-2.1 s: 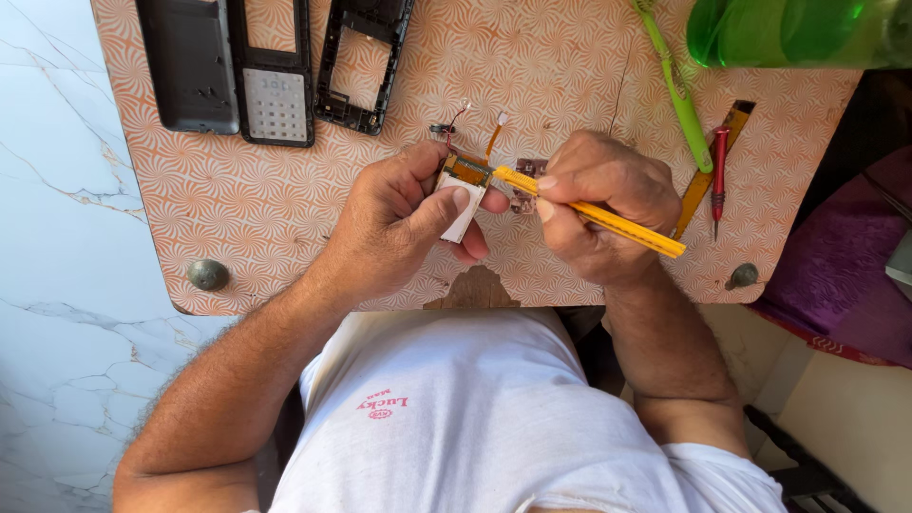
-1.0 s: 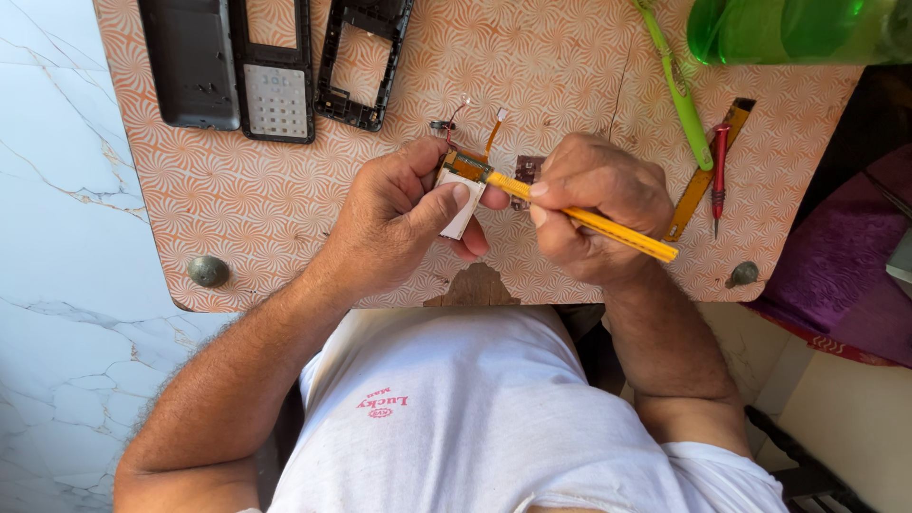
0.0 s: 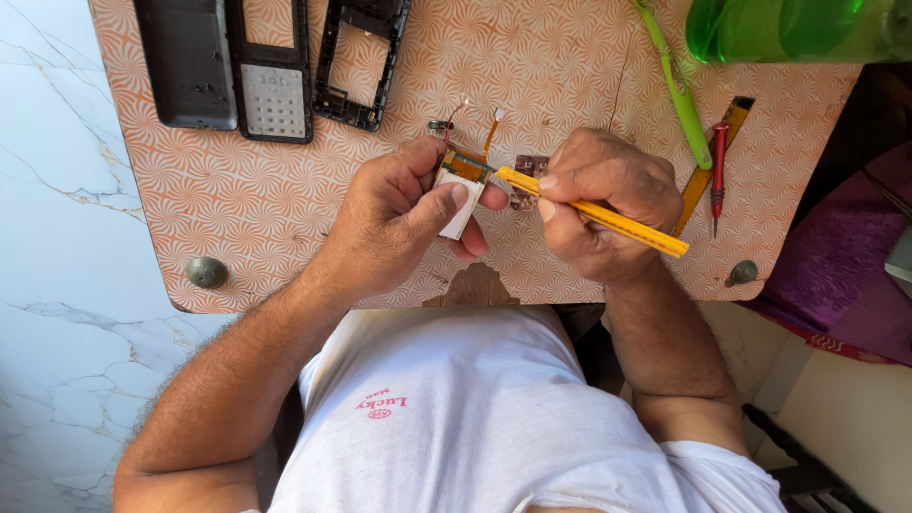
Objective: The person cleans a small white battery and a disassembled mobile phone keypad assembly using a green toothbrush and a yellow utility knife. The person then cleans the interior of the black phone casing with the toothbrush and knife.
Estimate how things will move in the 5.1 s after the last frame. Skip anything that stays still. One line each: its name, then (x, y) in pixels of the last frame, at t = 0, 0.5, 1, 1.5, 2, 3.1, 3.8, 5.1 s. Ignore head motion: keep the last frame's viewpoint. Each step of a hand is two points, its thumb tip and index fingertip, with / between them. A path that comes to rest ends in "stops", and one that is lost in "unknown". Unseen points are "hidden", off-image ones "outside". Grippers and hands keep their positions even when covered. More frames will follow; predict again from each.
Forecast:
yellow utility knife: (590, 211) (590, 214) (697, 195) (615, 172) stops
green toothbrush: (674, 83) (674, 83) (674, 83) (701, 61) (697, 51) (544, 190) (554, 185) (583, 221)
left hand: (461, 184)/(484, 170) (460, 186)/(483, 171) (460, 181)/(477, 156) (459, 184)/(477, 161) (465, 185)/(491, 161) (463, 184)/(485, 170) (464, 183)/(482, 169) (480, 197)/(503, 179)
right hand: (545, 184)/(555, 184) (543, 187)/(554, 187) (647, 157)/(653, 159) (673, 118)/(671, 107) (683, 87)/(706, 83) (557, 200)/(558, 180) (552, 203)/(556, 187) (588, 234)/(596, 224)

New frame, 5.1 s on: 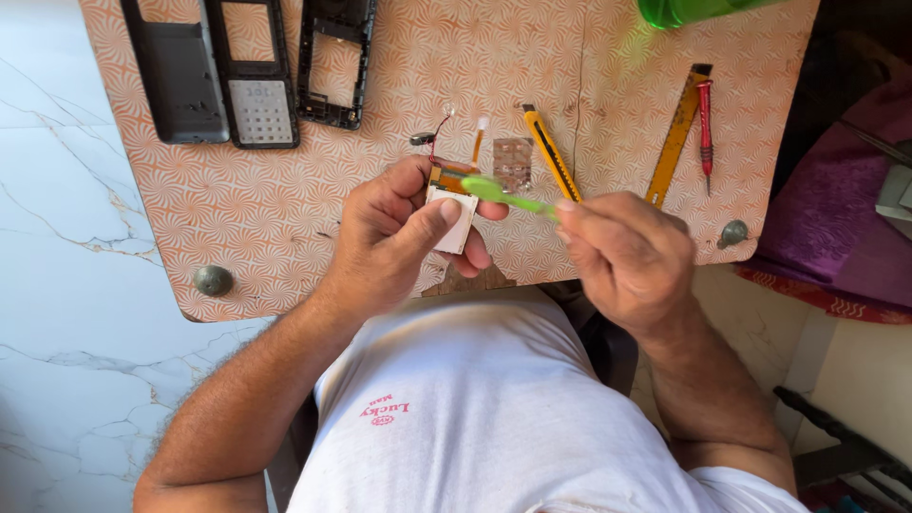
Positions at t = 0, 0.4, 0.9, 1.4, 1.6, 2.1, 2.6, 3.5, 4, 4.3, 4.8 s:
phone circuit board with white-backed screen: (452, 208) (452, 203) (454, 170) (454, 171) (455, 170) (457, 170) (458, 170) (458, 167) (455, 166) stops
green toothbrush: (547, 209) (533, 203) (542, 165) (527, 164) (523, 158) (511, 164) (511, 168) (529, 157) (538, 155) (542, 160) (559, 153)
left hand: (454, 202)/(476, 184) (453, 199)/(470, 175) (454, 167)/(471, 132) (451, 166)/(467, 135) (454, 169)/(470, 134) (451, 166)/(469, 135) (449, 161)/(468, 130) (458, 163)/(473, 130) (456, 159)/(470, 129) stops
right hand: (564, 223)/(567, 212) (550, 217)/(552, 202) (548, 177)/(554, 160) (548, 169)/(552, 155) (537, 164)/(539, 148) (528, 174)/(533, 158) (528, 174)/(532, 158) (543, 165)/(547, 151) (563, 162)/(566, 150) (565, 168)/(565, 154) (569, 159)/(573, 151)

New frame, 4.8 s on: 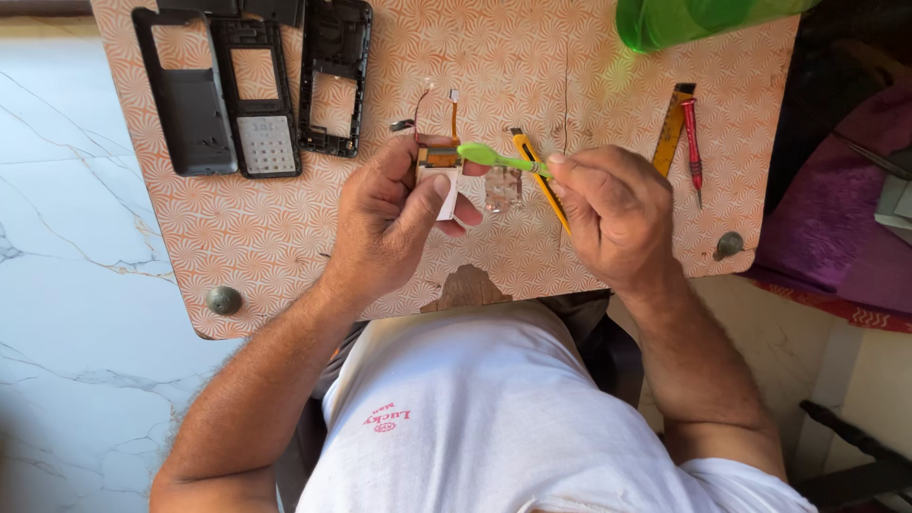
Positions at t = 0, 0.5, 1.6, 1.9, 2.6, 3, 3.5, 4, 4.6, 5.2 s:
phone circuit board with white-backed screen: (440, 182) (448, 184) (449, 186) (452, 186) (450, 180) (441, 194) (444, 201) (441, 199) (446, 204) (452, 212)
green toothbrush: (542, 167) (498, 174) (505, 167) (506, 167) (513, 167) (553, 181) (529, 183) (542, 178) (529, 194) (587, 170)
left hand: (441, 178)/(454, 153) (444, 181)/(455, 149) (445, 183)/(459, 148) (452, 182)/(465, 150) (450, 175)/(460, 143) (441, 191)/(456, 165) (445, 198)/(460, 174) (444, 194)/(457, 165) (448, 197)/(461, 170) (452, 207)/(468, 180)
right hand: (551, 172)/(553, 164) (525, 184)/(525, 173) (522, 176)/(526, 164) (524, 176)/(527, 166) (525, 174)/(529, 161) (567, 183)/(576, 172) (544, 191)/(549, 179) (548, 190)/(553, 178) (541, 197)/(548, 187) (596, 181)/(609, 171)

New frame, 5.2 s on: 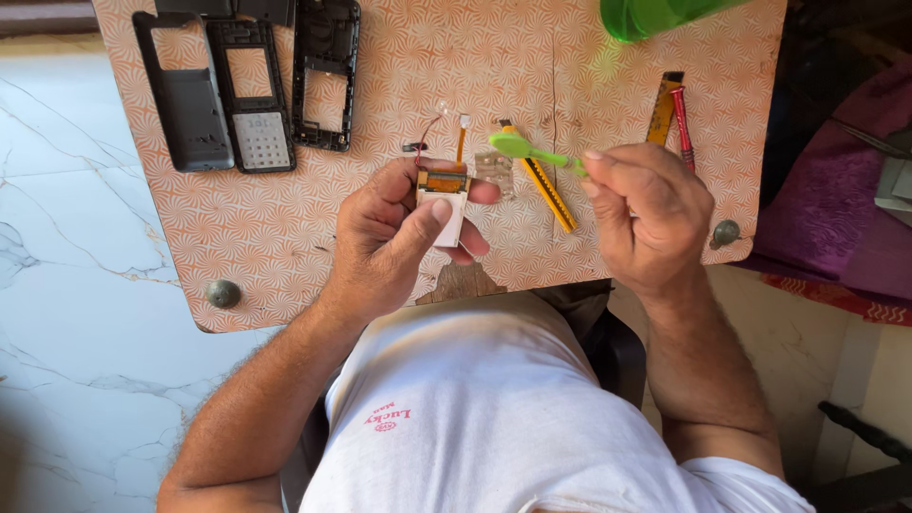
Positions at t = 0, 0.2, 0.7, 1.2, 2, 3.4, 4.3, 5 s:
green toothbrush: (574, 164) (577, 168) (512, 196) (512, 196) (522, 182) (509, 185) stops
right hand: (584, 174)/(595, 163) (586, 177)/(598, 166) (537, 197)/(538, 187) (530, 198)/(532, 186) (526, 195)/(528, 182) stops

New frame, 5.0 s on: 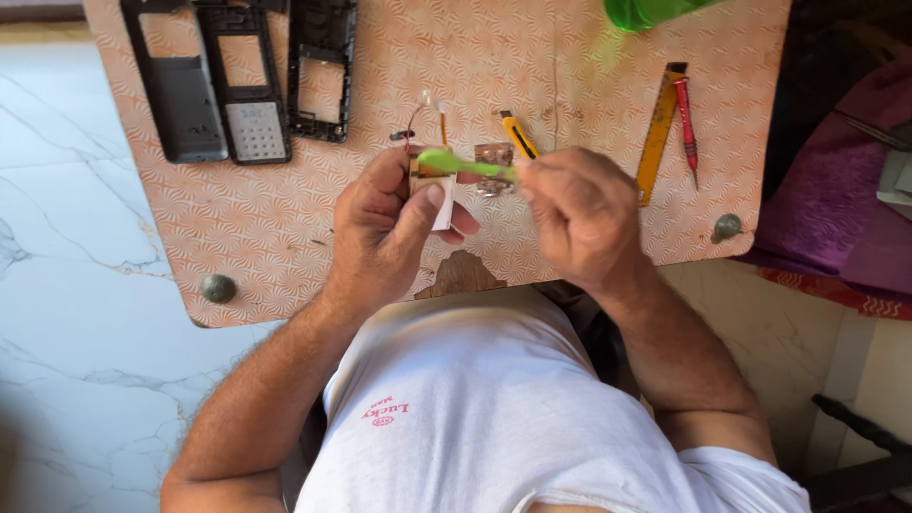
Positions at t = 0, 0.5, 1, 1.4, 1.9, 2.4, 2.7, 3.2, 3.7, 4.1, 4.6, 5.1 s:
phone circuit board with white-backed screen: (435, 192) (439, 195) (435, 192) (435, 192) (438, 194) (436, 198) (433, 195) (429, 195) (431, 198) (430, 196) (431, 174) (451, 174)
green toothbrush: (506, 172) (499, 180) (515, 175) (515, 174) (496, 173) (502, 183) (509, 175) (518, 174) (530, 170) (592, 114) (610, 105) (610, 105)
left hand: (436, 186)/(450, 165) (439, 191)/(448, 159) (433, 186)/(446, 157) (437, 190)/(448, 162) (439, 190)/(451, 161) (434, 193)/(448, 163) (435, 190)/(447, 165) (429, 187)/(443, 161) (433, 192)/(447, 165) (425, 189)/(442, 157) (378, 158)/(437, 129) (370, 184)/(455, 123)
right hand: (520, 182)/(523, 178) (511, 186)/(515, 175) (522, 186)/(530, 175) (527, 187)/(531, 176) (507, 187)/(511, 174) (517, 190)/(519, 179) (521, 186)/(525, 175) (527, 186)/(533, 177) (544, 177)/(544, 167) (605, 135)/(610, 121) (486, 205)/(504, 181) (457, 232)/(496, 166)

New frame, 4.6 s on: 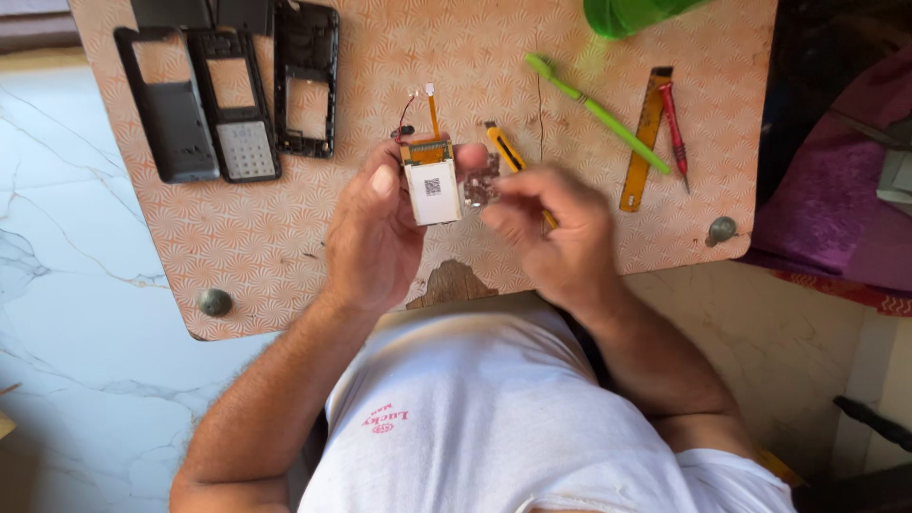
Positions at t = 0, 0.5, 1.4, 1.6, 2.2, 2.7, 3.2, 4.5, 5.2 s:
phone circuit board with white-backed screen: (430, 184) (447, 183) (449, 177) (446, 186) (431, 184) (433, 191) (436, 198) (413, 163) (401, 156)
yellow utility knife: (514, 164) (514, 164) (514, 164) (514, 164) (514, 164) (514, 164) (514, 164) (524, 156) (514, 222)
left hand: (378, 169)/(436, 141) (369, 194)/(452, 134) (401, 167)/(464, 148) (390, 167)/(458, 140) (405, 170)/(436, 131) (403, 168)/(447, 134) (417, 176)/(455, 142) (400, 172)/(423, 135) (400, 182)/(410, 131)
right hand: (486, 213)/(503, 189) (457, 239)/(494, 174) (474, 195)/(473, 192) (471, 208)/(460, 211) (459, 224)/(467, 189) (453, 226)/(448, 200) (460, 231)/(450, 206) (533, 177)/(535, 160) (501, 181)/(495, 145)

